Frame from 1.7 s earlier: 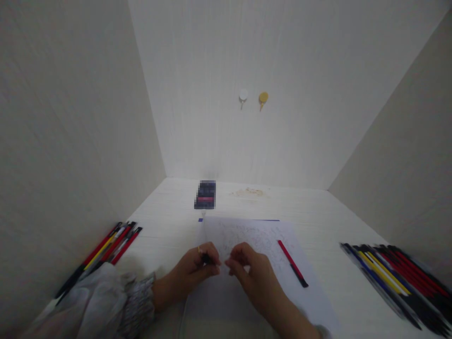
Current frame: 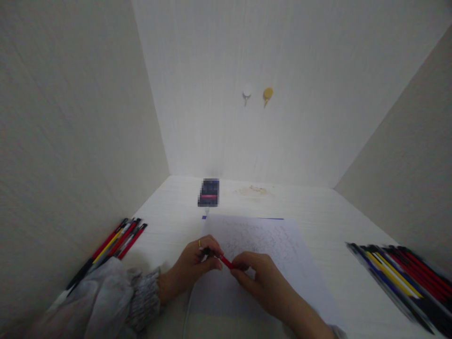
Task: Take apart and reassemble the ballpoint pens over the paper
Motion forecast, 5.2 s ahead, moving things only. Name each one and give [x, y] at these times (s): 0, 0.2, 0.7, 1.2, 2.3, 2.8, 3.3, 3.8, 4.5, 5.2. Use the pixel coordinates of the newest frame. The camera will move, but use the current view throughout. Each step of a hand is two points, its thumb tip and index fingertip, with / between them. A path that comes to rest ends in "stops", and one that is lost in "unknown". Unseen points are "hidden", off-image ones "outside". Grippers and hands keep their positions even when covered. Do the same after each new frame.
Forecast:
red pen barrel: [232, 266] [236, 261] [249, 253] [246, 252] [237, 258] [232, 260] [232, 259] [236, 272] [231, 270] [236, 263]
black pen tip with refill: [208, 251] [208, 248] [210, 242] [212, 244] [215, 252] [214, 254] [214, 254] [219, 265] [219, 265] [216, 258]
left hand: [222, 264]/[220, 257] [223, 264]/[223, 247] [213, 242]/[216, 245] [214, 246]/[214, 247] [219, 254]/[221, 256] [219, 257]/[218, 256] [222, 259]/[221, 259] [225, 267]/[223, 267] [225, 270]/[223, 268] [221, 259]/[225, 259]
right hand: [235, 272]/[230, 274] [239, 265]/[233, 265] [247, 255]/[243, 253] [249, 254]/[243, 251] [241, 258]/[238, 262] [238, 263]/[235, 267] [237, 266]/[235, 271] [245, 266]/[234, 262] [245, 272]/[230, 265] [245, 267]/[239, 264]

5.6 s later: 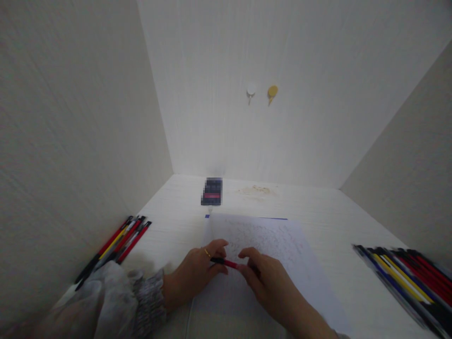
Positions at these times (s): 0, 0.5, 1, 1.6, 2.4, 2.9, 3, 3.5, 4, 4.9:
red pen barrel: [239, 267] [241, 268] [240, 268] [237, 271] [244, 267] [243, 269] [242, 271] [250, 253] [313, 251] [325, 255]
black pen tip with refill: [218, 260] [217, 259] [218, 262] [219, 265] [224, 259] [223, 262] [223, 262] [222, 258] [287, 276] [294, 254]
left hand: [223, 266]/[227, 244] [223, 268]/[227, 246] [222, 268]/[227, 247] [225, 273]/[229, 252] [227, 260]/[226, 258] [225, 259]/[219, 260] [225, 259]/[218, 261] [230, 267]/[223, 260] [229, 270]/[231, 269] [228, 275]/[232, 277]
right hand: [244, 269]/[239, 260] [239, 277]/[238, 262] [242, 272]/[240, 273] [240, 271]/[240, 279] [252, 262]/[248, 274] [247, 272]/[249, 281] [245, 273]/[248, 285] [255, 259]/[250, 249] [331, 234]/[315, 236] [344, 236]/[347, 257]

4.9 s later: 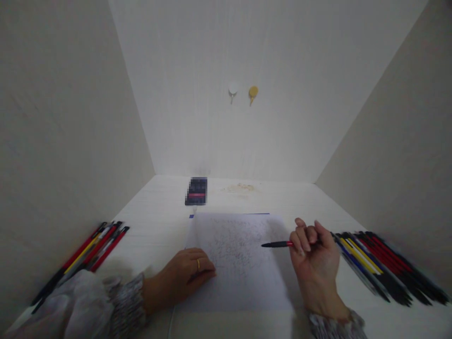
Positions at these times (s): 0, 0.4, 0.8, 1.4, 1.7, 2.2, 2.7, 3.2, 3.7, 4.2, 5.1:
red pen barrel: [299, 243] [266, 245] [252, 246] [245, 251] [239, 254] [239, 254] [311, 228] [321, 235] [323, 237] [326, 234] [310, 253]
black pen tip with refill: [273, 245] [232, 261] [223, 261] [213, 264] [207, 263] [208, 262] [281, 219] [287, 238] [289, 238] [290, 239] [267, 245]
left hand: [212, 272]/[216, 274] [213, 278]/[217, 260] [212, 267]/[215, 269] [206, 271]/[217, 252] [213, 269]/[216, 265] [210, 265]/[213, 268] [210, 262]/[212, 267] [211, 261]/[212, 268] [210, 262]/[213, 266] [211, 262]/[213, 266] [211, 260]/[216, 254]
right hand: [315, 224]/[317, 243] [270, 226]/[264, 241] [259, 228]/[247, 240] [249, 232]/[232, 248] [242, 236]/[229, 253] [244, 235]/[232, 253] [314, 214]/[297, 218] [289, 230]/[287, 238] [291, 228]/[283, 237] [297, 224]/[290, 236] [269, 248]/[271, 246]

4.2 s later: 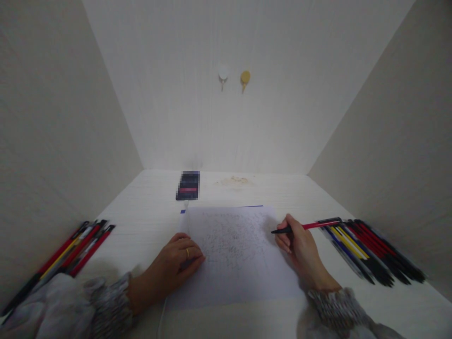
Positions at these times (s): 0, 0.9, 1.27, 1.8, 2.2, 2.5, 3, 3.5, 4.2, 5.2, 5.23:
red pen barrel: [317, 224] [302, 244] [255, 265] [249, 254] [240, 253] [240, 249] [239, 247] [238, 246] [239, 248] [271, 229] [272, 229]
black pen tip with refill: [282, 231] [259, 238] [215, 265] [210, 260] [204, 255] [203, 255] [206, 252] [206, 252] [206, 252] [237, 242] [238, 241]
left hand: [202, 257]/[204, 262] [201, 256]/[206, 249] [202, 268]/[207, 266] [200, 267]/[203, 271] [201, 257]/[204, 258] [201, 260]/[204, 259] [200, 257]/[202, 258] [201, 256]/[202, 258] [201, 256]/[201, 258] [205, 269]/[208, 254] [204, 268]/[208, 254]
right hand: [289, 215]/[283, 228] [261, 241]/[263, 239] [210, 275]/[210, 266] [204, 261]/[208, 262] [248, 242]/[244, 230] [242, 249]/[239, 246] [239, 242]/[245, 255] [243, 241]/[244, 245] [243, 241]/[247, 256] [250, 231]/[247, 231] [251, 231]/[247, 230]

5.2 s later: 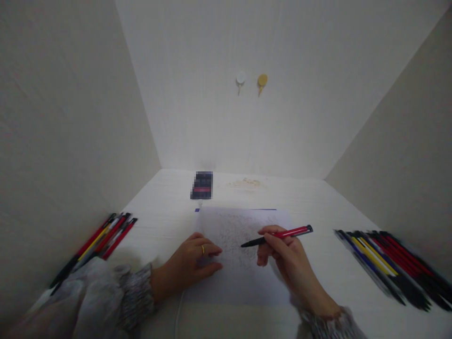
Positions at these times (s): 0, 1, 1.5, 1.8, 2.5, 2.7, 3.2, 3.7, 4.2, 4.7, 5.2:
red pen barrel: [289, 234] [321, 234] [321, 231] [337, 237] [313, 216] [320, 225] [338, 239] [305, 223] [373, 229] [397, 246] hidden
black pen tip with refill: [254, 243] [292, 240] [295, 242] [301, 231] [309, 252] [308, 257] [308, 258] [305, 254] hidden hidden hidden
left hand: [219, 266]/[223, 253] [218, 276]/[225, 258] [218, 277]/[225, 259] [218, 276]/[224, 260] [218, 275]/[225, 260] [218, 274]/[225, 260] [217, 274]/[224, 261] [219, 270]/[225, 260] stops
right hand: [266, 233]/[262, 232] [289, 231]/[293, 239] [292, 232]/[297, 242] [304, 223]/[301, 230] [309, 229]/[305, 215] [315, 229]/[312, 224] [355, 227]/[343, 251] [306, 226]/[304, 223] [377, 240]/[376, 240] [399, 255]/[396, 254] [392, 238]/[392, 238]

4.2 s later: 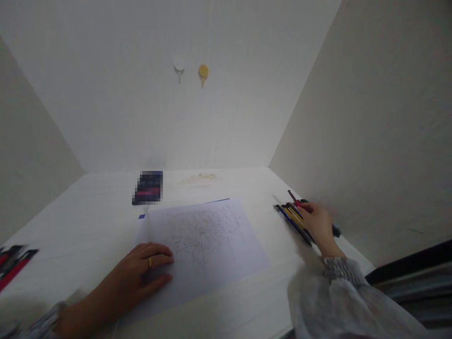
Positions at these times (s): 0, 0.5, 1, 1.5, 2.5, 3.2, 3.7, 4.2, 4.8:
red pen barrel: [295, 200] [309, 208] hidden hidden hidden hidden hidden hidden hidden
red pen barrel: [14, 270] [14, 270] [14, 270] [14, 270] hidden [103, 260] [151, 265] [195, 240] [195, 245]
black pen tip with refill: hidden hidden hidden hidden hidden [57, 272] [100, 266] [161, 245] [163, 249]
left hand: [167, 276]/[175, 262] [164, 276]/[174, 260] [166, 273]/[175, 262] [165, 275]/[172, 264] [37, 260]/[52, 248] [142, 256]/[160, 240] [163, 268]/[164, 260] [156, 248]/[158, 247] [159, 249]/[156, 259]
right hand: [297, 207]/[297, 207] [310, 214]/[309, 214] [305, 203]/[305, 204] [224, 217]/[223, 216] [223, 227]/[220, 225] [212, 232]/[210, 234] [165, 266]/[159, 270] [203, 233]/[199, 241] [202, 233]/[201, 242]

